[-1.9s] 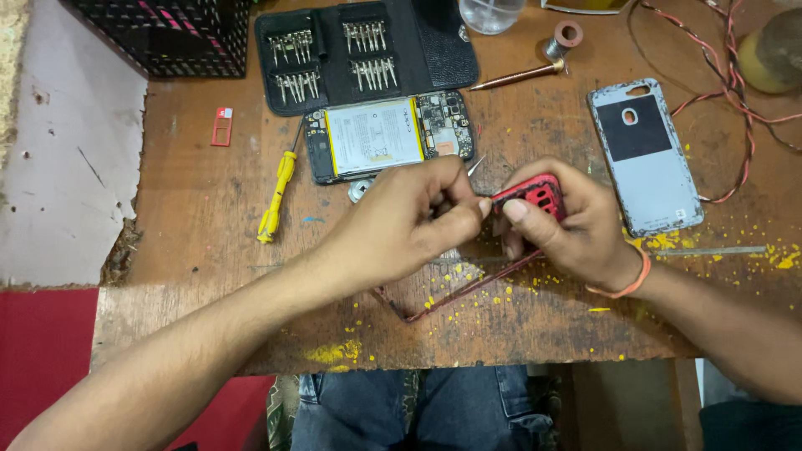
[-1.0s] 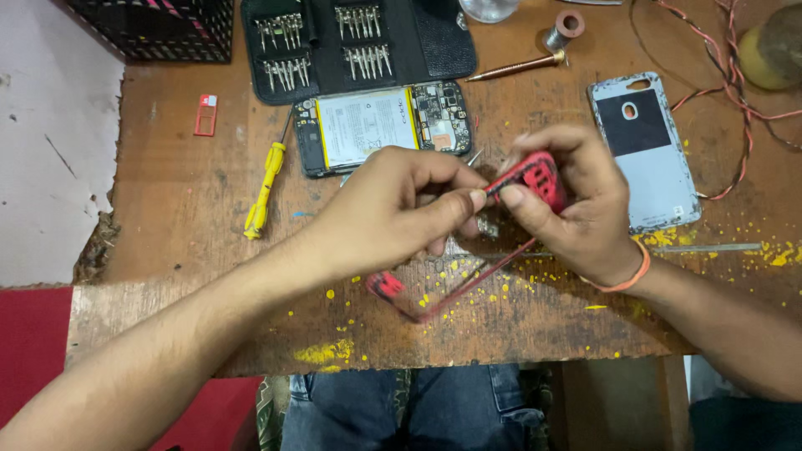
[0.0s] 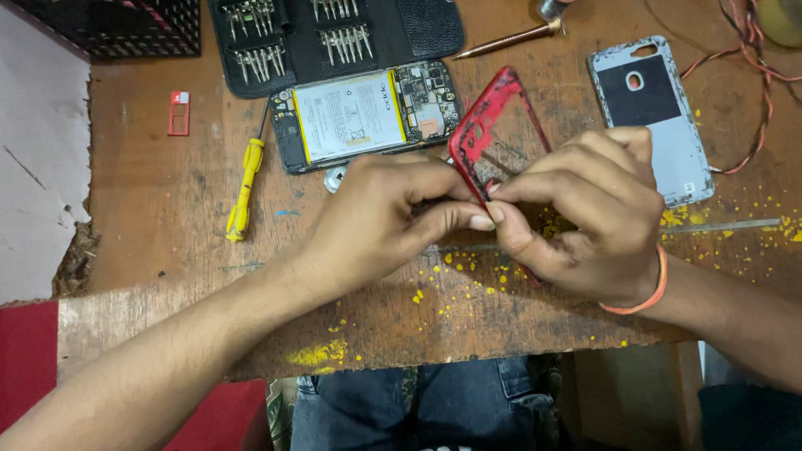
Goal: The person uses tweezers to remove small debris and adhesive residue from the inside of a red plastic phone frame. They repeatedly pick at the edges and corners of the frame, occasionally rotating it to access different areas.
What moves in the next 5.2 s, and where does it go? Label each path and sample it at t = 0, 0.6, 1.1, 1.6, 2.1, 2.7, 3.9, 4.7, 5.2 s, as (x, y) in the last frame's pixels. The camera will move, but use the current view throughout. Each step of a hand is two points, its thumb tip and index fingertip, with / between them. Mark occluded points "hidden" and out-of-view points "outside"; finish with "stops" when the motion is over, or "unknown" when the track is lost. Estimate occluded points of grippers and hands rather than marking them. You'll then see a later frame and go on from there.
red plastic phone frame: (520, 179) (534, 173) (539, 185) (519, 216) (519, 196) (497, 246) (463, 263) stops
left hand: (484, 222)/(470, 207) (477, 211)/(482, 196) (483, 225)/(494, 211) (471, 216)/(482, 216) (473, 198)/(471, 205) (474, 208)/(510, 187) (480, 216)/(478, 216) (469, 220)/(473, 217) (472, 222)/(474, 216)
right hand: (491, 208)/(509, 198) (495, 212)/(511, 199) (497, 226)/(516, 216) (500, 224)/(512, 211) (503, 224)/(496, 207) (510, 214)/(545, 149) (510, 203)/(514, 207) stops

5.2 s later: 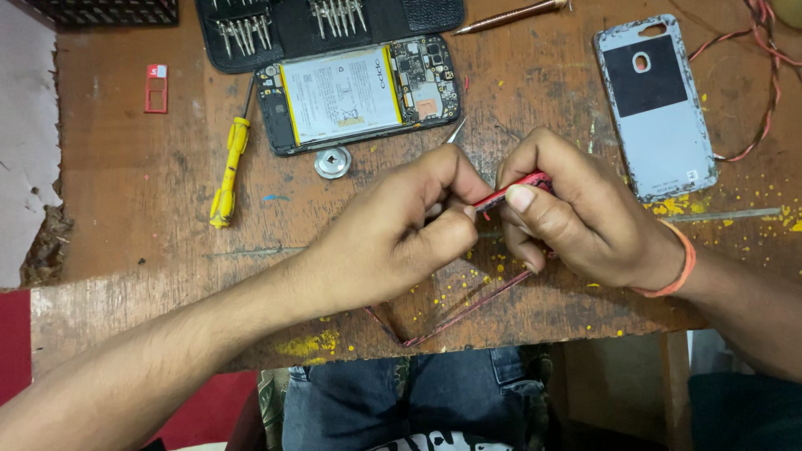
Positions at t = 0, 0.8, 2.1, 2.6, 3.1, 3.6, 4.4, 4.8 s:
left hand: (475, 222)/(475, 213) (474, 225)/(473, 216) (473, 213)/(475, 229) (460, 215)/(462, 239) (463, 214)/(470, 224) (455, 217)/(456, 243) (464, 221)/(452, 244) (464, 225)/(450, 247)
right hand: (521, 196)/(513, 204) (516, 199)/(513, 209) (505, 205)/(508, 202) (496, 216)/(503, 212) (502, 204)/(505, 204) (498, 213)/(502, 215) (493, 214)/(498, 216) (491, 215)/(495, 217)

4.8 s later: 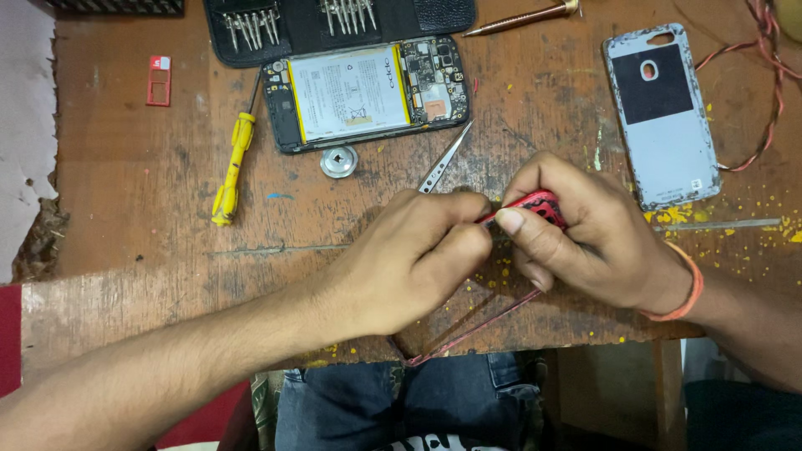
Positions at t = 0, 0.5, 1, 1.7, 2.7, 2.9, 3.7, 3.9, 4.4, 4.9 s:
red plastic phone frame: (471, 279) (472, 278) (473, 276) (474, 278) (479, 293) (500, 288) (534, 161) (540, 161) (537, 175) (544, 185)
left hand: (482, 232)/(464, 253) (476, 235)/(466, 251) (483, 232)/(465, 250) (477, 229)/(473, 236) (492, 233)/(480, 246) (499, 226)/(500, 233) (470, 165)/(471, 170) (479, 184)/(475, 190) (481, 195)/(479, 199) (470, 201)/(491, 190)
right hand: (509, 222)/(511, 223) (508, 219)/(514, 223) (513, 219)/(515, 220) (509, 223)/(514, 225) (515, 236)/(517, 234) (521, 218)/(538, 174) (514, 208)/(520, 173) (511, 211)/(516, 186) (505, 221)/(525, 204) (498, 233)/(517, 209)

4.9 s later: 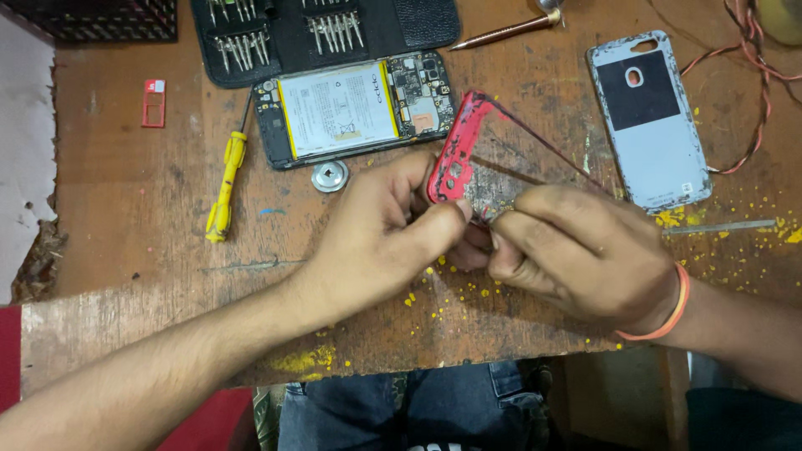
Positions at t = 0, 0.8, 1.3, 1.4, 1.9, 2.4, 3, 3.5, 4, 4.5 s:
red plastic phone frame: (526, 194) (495, 206) (485, 202) (486, 208) (487, 205) (477, 184) (479, 162) (507, 174) (491, 182) (498, 182)
left hand: (457, 212)/(477, 201) (435, 194)/(443, 203) (432, 192)/(437, 198) (432, 193)/(438, 199) (436, 200)/(436, 203) (420, 178)/(423, 179) (427, 174)/(421, 173) (450, 209)/(419, 216) (446, 211)/(412, 212) (456, 220)/(422, 224)
right hand: (486, 242)/(502, 218) (495, 250)/(502, 240) (503, 257)/(509, 248) (512, 254)/(509, 248) (508, 252)/(514, 243) (512, 264)/(521, 261) (480, 263)/(484, 187) (478, 252)/(486, 222) (475, 251)/(483, 227) (483, 249)/(488, 235)

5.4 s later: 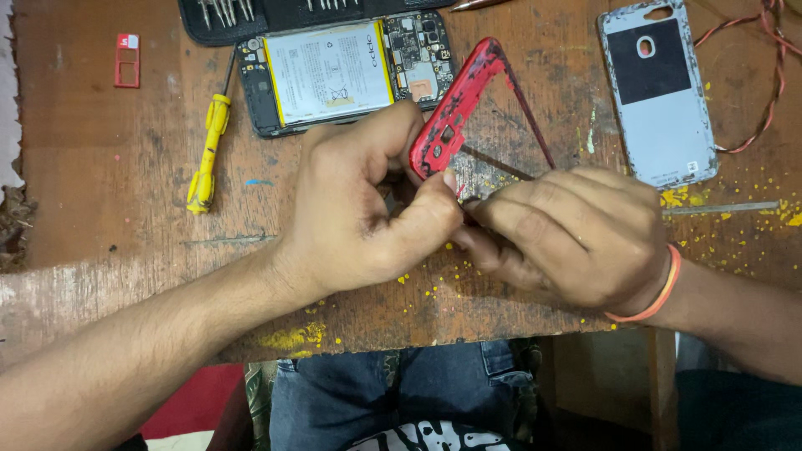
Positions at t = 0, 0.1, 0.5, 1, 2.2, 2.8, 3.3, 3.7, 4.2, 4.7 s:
red plastic phone frame: (493, 152) (494, 151) (486, 148) (481, 158) (476, 150) (473, 154) (474, 149) (474, 150) (483, 143) (483, 144)
left hand: (445, 186)/(414, 186) (447, 184)/(412, 185) (442, 175)/(402, 178) (424, 166)/(392, 167) (422, 157)/(396, 156) (418, 162)/(392, 164) (422, 156)/(392, 160) (419, 156)/(394, 155) (432, 162)/(406, 160) (447, 175)/(411, 172)
right hand: (457, 229)/(493, 205) (476, 231)/(497, 211) (476, 214)/(491, 207) (483, 257)/(496, 248) (494, 256)/(500, 219) (479, 259)/(481, 231) (498, 202)/(527, 206) (507, 190)/(469, 180) (476, 228)/(470, 206) (474, 224)/(473, 213)

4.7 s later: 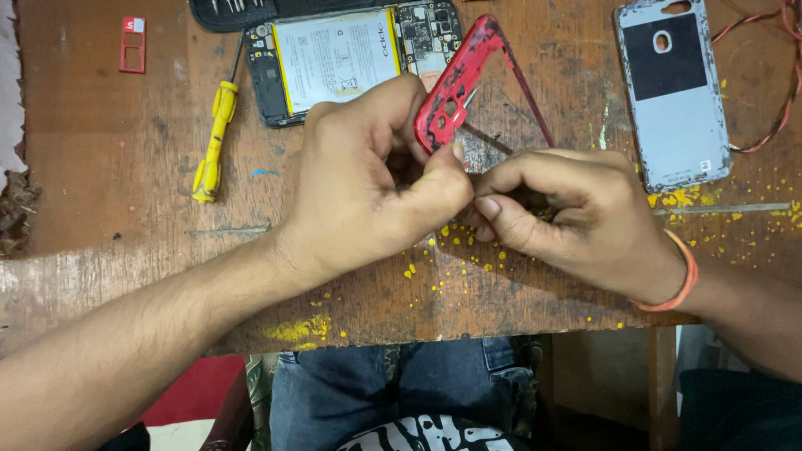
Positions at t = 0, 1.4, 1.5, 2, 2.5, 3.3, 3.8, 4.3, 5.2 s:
red plastic phone frame: (494, 133) (491, 181) (499, 170) (506, 191) (500, 195) (506, 230) (517, 218) (510, 217) (507, 218)
metal tweezers: (461, 113) (461, 113) (461, 113) (461, 113) (461, 113) (354, 202) (392, 198) (399, 238) (393, 239)
left hand: (456, 164)/(420, 161) (413, 66)/(370, 21) (295, 26)/outside (164, 152)/(144, 157) (388, 174)/(394, 132) (373, 183)/(415, 114) (446, 225)/(434, 216) (450, 242)/(432, 220) (450, 238)/(432, 224)
right hand: (482, 214)/(481, 204) (470, 235)/(479, 223) (474, 225)/(489, 214) (481, 218)/(498, 221) (479, 217)/(495, 193) (491, 307)/(444, 156) (480, 289)/(465, 126) (484, 282)/(471, 133) (481, 279)/(469, 136)

